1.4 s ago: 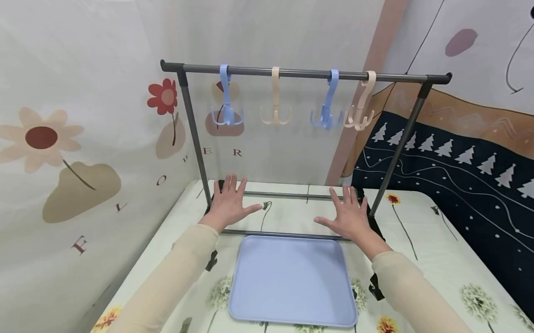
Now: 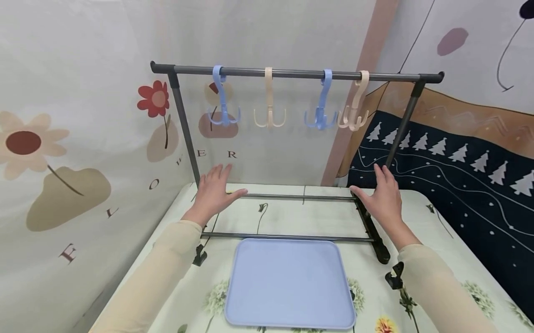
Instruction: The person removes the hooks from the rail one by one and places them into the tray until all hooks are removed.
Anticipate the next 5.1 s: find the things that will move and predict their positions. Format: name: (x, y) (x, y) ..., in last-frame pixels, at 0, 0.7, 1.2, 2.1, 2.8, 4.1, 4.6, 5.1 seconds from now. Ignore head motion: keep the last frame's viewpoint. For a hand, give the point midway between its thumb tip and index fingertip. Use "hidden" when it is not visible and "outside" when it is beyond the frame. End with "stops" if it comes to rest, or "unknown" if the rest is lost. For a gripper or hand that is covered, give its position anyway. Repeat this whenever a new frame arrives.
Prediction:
left hand: (230, 177) (226, 169) (220, 165) (212, 154) (204, 127) (208, 85) (216, 90) (217, 91)
right hand: (359, 175) (378, 172) (379, 174) stops

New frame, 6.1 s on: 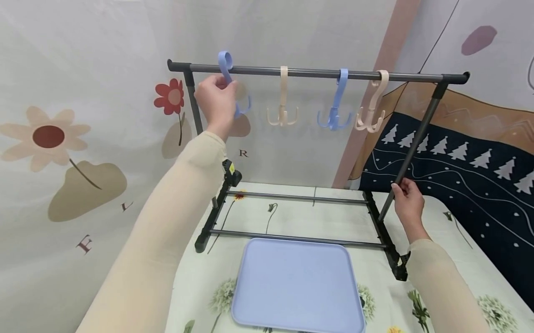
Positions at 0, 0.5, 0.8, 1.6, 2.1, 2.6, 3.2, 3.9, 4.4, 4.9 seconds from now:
blue plastic multi-prong hook: (233, 88) (234, 109) (237, 122) (260, 173) (285, 198) (306, 217) (318, 237) (321, 246) stops
left hand: (225, 78) (226, 100) (232, 116) (253, 167) (280, 193) (301, 213) (313, 233) (314, 244) (309, 239) (297, 208)

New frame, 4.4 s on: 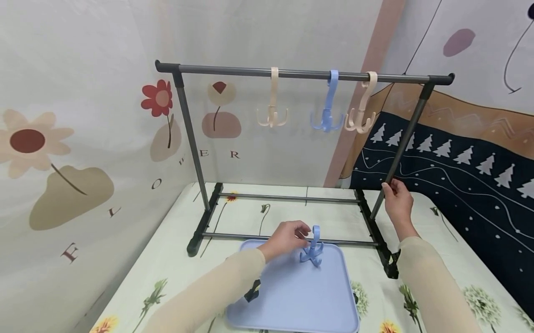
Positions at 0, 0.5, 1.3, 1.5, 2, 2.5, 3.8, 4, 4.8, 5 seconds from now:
beige plastic multi-prong hook: (274, 101) (274, 101) (274, 101) (274, 101) (274, 101) (274, 101) (275, 97) (276, 97) (275, 95) (275, 88)
left hand: (303, 239) (291, 208) (269, 170) (265, 161) (260, 142) (261, 112) (269, 92) (270, 94) (269, 94) (267, 87)

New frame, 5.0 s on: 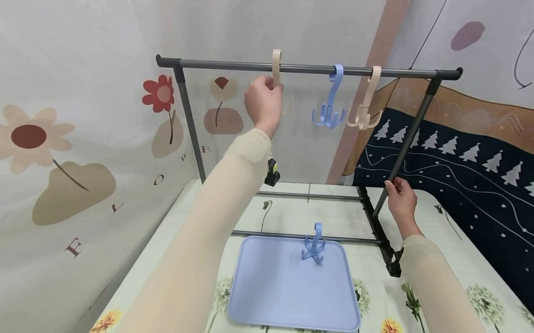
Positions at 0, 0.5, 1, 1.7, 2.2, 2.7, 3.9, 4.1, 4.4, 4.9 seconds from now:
beige plastic multi-prong hook: (277, 83) (276, 76) (267, 78) (267, 109) (272, 136) (271, 166) (280, 216) (280, 224) (280, 233) (278, 238)
left hand: (269, 82) (269, 75) (261, 73) (262, 103) (268, 132) (266, 161) (275, 214) (275, 220) (275, 228) (273, 232)

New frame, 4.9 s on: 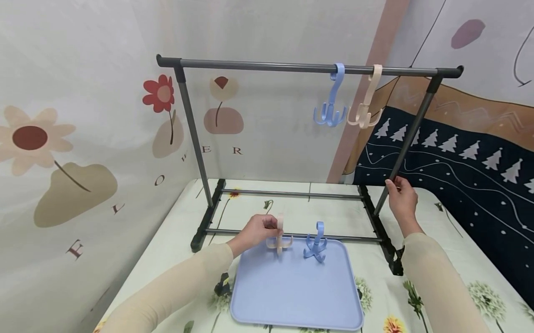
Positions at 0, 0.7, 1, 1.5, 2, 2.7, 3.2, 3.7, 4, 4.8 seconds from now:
left hand: (275, 232) (273, 238) (271, 239) (261, 223) (239, 198) (201, 169) (187, 155) (191, 150) stops
right hand: (386, 179) (386, 178) (385, 179) (385, 179) (386, 179) (385, 183) (380, 182) (384, 144) (390, 116) (363, 90)

